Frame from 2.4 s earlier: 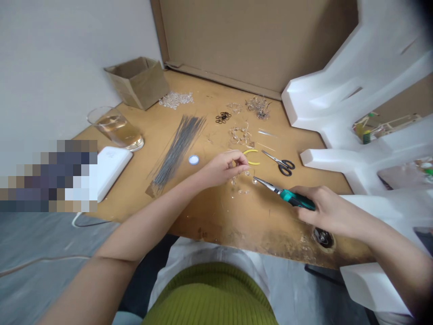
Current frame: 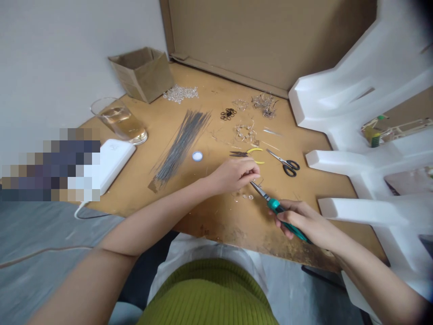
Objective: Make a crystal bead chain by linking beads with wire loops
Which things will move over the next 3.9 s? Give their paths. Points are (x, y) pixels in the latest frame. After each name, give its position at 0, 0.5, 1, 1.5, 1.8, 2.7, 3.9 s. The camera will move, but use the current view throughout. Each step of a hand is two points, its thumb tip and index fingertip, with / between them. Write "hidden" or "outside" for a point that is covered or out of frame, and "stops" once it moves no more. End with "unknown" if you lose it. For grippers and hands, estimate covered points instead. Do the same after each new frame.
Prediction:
teal-handled needle-nose pliers: (275, 205) (276, 207) (269, 198) (270, 202) stops
crystal bead chain: (248, 192) (249, 181) (247, 185) (256, 182) (260, 183) (259, 184) (252, 181)
left hand: (257, 175)/(255, 178) (253, 157)/(248, 158) (258, 165)/(251, 166) (259, 165)/(256, 163) (262, 169)/(258, 169) (262, 169)/(255, 171) (255, 164)/(249, 168)
right hand: (277, 214)/(278, 222) (277, 217)/(279, 201) (268, 197)/(268, 185) (272, 168)/(268, 167) (272, 172)/(267, 172) (271, 172)/(264, 170) (264, 173)/(261, 169)

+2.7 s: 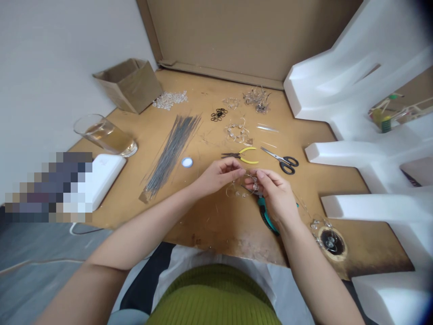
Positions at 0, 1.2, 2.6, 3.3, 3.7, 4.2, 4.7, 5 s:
crystal bead chain: (246, 188) (240, 184) (240, 189) (238, 194) (236, 189) (232, 199) (225, 201) (228, 204)
thin metal wire pin: (271, 144) (271, 144) (271, 144) (271, 144) (271, 144) (271, 144) (264, 150) (260, 154)
left hand: (246, 172)/(242, 174) (240, 167)/(237, 171) (245, 177)/(241, 175) (241, 180)/(240, 180) (242, 175)/(238, 176) (243, 184)/(238, 186) (238, 182)/(230, 185) (238, 187)/(232, 190)
right hand: (258, 173)/(251, 172) (251, 175)/(250, 171) (246, 179)/(250, 178) (242, 181)/(246, 177) (248, 182)/(247, 177) (242, 188)/(240, 184) (270, 141)/(272, 139) (262, 144)/(265, 139)

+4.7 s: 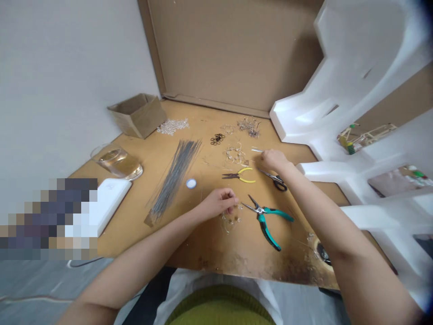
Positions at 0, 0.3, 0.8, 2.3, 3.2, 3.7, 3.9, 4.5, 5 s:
teal-handled needle-nose pliers: (265, 215) (265, 215) (265, 215) (265, 215) (265, 215) (265, 215) (265, 215) (264, 217) (279, 204)
thin metal wire pin: (258, 169) (255, 173) (249, 182) (251, 195) (249, 199) (249, 197) (248, 200) hidden hidden
left hand: (241, 200)/(234, 204) (241, 205)/(235, 208) (245, 188)/(244, 188) (254, 199)/(247, 197) (252, 198)/(246, 199) (250, 196)/(243, 197) (251, 200)/(245, 199) (249, 195)/(243, 195) (234, 187)/(232, 191)
right hand: (263, 161)/(264, 160) (257, 164)/(259, 160) (261, 191)/(253, 192) (252, 199)/(253, 197) (249, 202)/(249, 203) (252, 198)/(250, 202) (248, 204)/(246, 203) (266, 236)/(267, 207) (281, 212)/(279, 198)

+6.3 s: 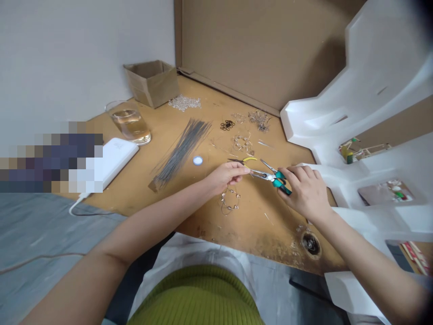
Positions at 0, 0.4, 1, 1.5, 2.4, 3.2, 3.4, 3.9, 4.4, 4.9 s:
teal-handled needle-nose pliers: (278, 180) (290, 173) (279, 181) (280, 181) (279, 185) (290, 186) (291, 181) (276, 186) (274, 185) (271, 186)
left hand: (252, 171)/(248, 174) (246, 168)/(241, 170) (246, 172)/(244, 177) (247, 174)/(244, 177) (248, 175)/(244, 177) (249, 177)/(245, 178) (246, 176)/(243, 177) (246, 177)/(242, 178) stops
right hand: (278, 185)/(279, 170) (288, 180)/(290, 166) (287, 183)/(279, 170) (286, 184)/(278, 169) (284, 188)/(278, 176) (296, 192)/(291, 185) (296, 187)/(293, 172) (288, 184)/(278, 176) (288, 183)/(275, 176) (286, 183)/(273, 177)

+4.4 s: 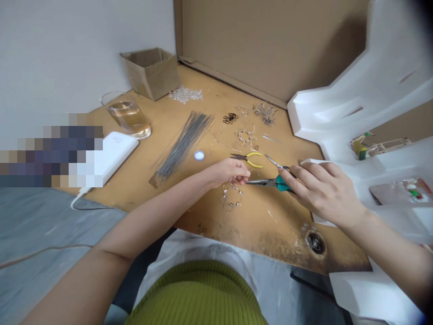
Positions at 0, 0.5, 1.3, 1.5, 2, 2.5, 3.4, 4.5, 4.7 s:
teal-handled needle-nose pliers: (280, 183) (277, 184) (276, 185) (276, 185) (279, 190) (281, 189) (272, 196) (279, 191) (279, 191)
right hand: (295, 182)/(280, 174) (292, 182)/(278, 174) (293, 183)/(276, 177) (292, 183)/(276, 177) (286, 194)/(287, 192) (284, 197)/(281, 186) (268, 188)/(269, 177) (256, 183)/(253, 185) (256, 184)/(253, 185)

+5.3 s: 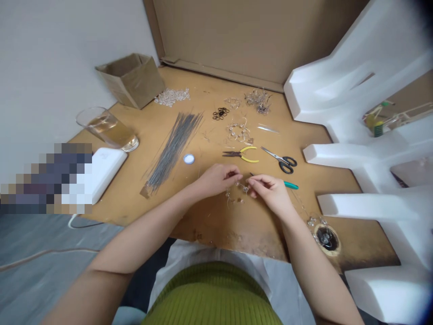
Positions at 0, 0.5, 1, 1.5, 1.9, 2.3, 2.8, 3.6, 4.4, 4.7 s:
crystal bead chain: (237, 191) (244, 193) (242, 188) (245, 185) (245, 184) (245, 186) (241, 187) (232, 186) stops
left hand: (242, 176)/(239, 181) (246, 181)/(249, 181) (242, 176)/(245, 178) (241, 176)/(240, 178) (242, 175)/(242, 178) (244, 177)/(245, 180) (245, 174)/(243, 177) (238, 168)/(236, 171) stops
right hand: (247, 181)/(246, 185) (245, 183)/(245, 184) (252, 178)/(250, 173) (251, 181)/(252, 179) (250, 181)/(252, 181) (249, 183)/(248, 177) (247, 183)/(243, 181) (277, 200)/(275, 182) (279, 203)/(271, 190) (278, 203)/(271, 194)

